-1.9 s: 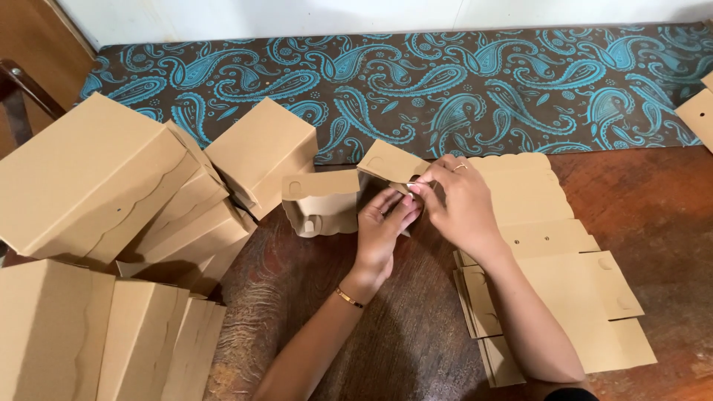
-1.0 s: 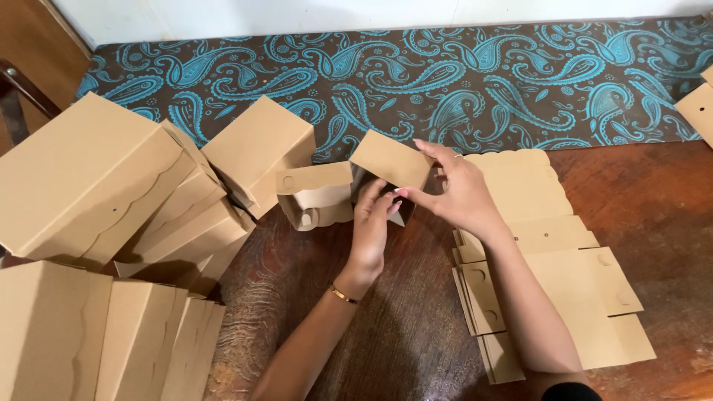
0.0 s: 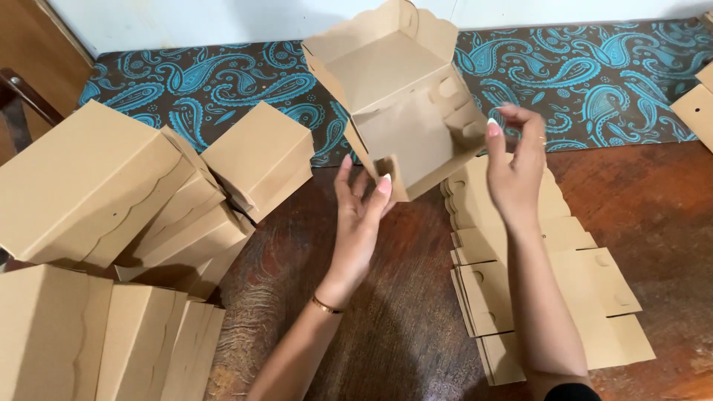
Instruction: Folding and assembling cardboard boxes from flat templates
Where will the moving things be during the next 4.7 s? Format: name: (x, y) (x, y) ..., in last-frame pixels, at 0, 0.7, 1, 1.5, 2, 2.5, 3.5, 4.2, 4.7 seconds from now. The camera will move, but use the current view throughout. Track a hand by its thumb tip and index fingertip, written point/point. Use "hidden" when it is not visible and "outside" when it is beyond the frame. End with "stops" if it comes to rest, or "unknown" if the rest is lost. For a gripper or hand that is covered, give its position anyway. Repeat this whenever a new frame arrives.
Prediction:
small brown cardboard box with scalloped lid: (399, 102) (380, 94) (382, 92) (387, 92) (392, 91) (384, 103) (380, 239) (395, 286) (391, 298)
left hand: (389, 181)/(349, 157) (378, 179)/(372, 190) (381, 185)/(373, 187) (383, 184)/(336, 154) (380, 186)/(330, 144) (340, 175)/(340, 175) (350, 232)/(332, 237) (333, 283)/(342, 250) (336, 302)/(342, 275)
right hand: (495, 125)/(506, 111) (397, 186)/(397, 167) (397, 188)/(393, 167) (386, 206)/(383, 179) (380, 219)/(380, 181) (516, 151)/(522, 121) (426, 215)/(420, 223) (435, 276)/(424, 249) (436, 276)/(421, 256)

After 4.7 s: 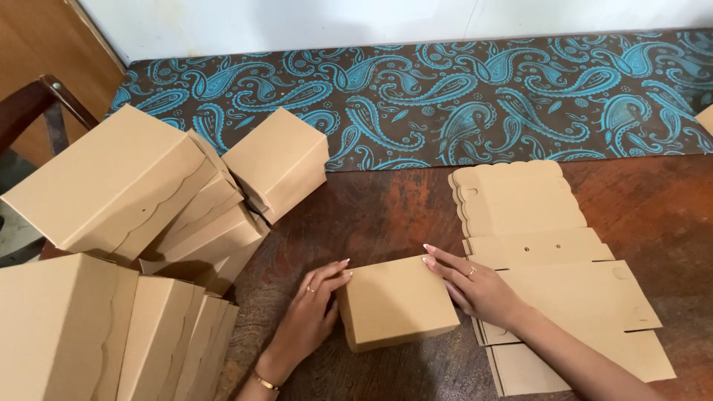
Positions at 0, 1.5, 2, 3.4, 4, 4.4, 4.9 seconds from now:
small brown cardboard box with scalloped lid: (397, 301) (391, 294) (393, 283) (251, 143) stops
left hand: (342, 303)/(349, 276) (373, 345)/(379, 318) (377, 321)/(377, 291) (399, 357)/(400, 306) stops
right hand: (443, 281)/(428, 260) (431, 334)/(409, 301) (421, 319)/(409, 289) (320, 164)/(289, 135) (324, 190)/(318, 149) (314, 193)/(314, 144) (295, 183)/(271, 151)

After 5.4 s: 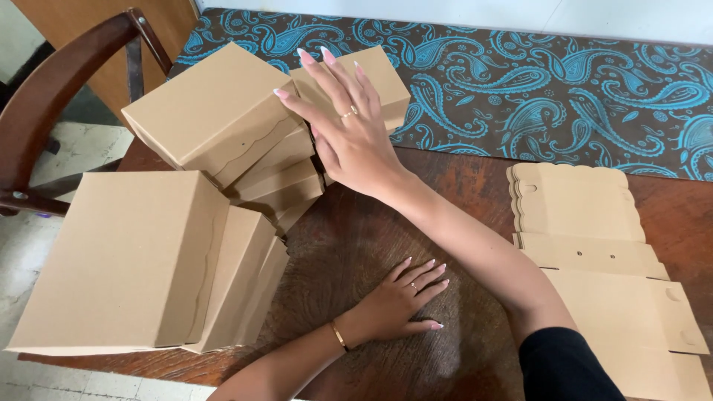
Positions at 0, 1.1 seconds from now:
right hand: (323, 122)/(282, 96) (329, 209)/(304, 199)

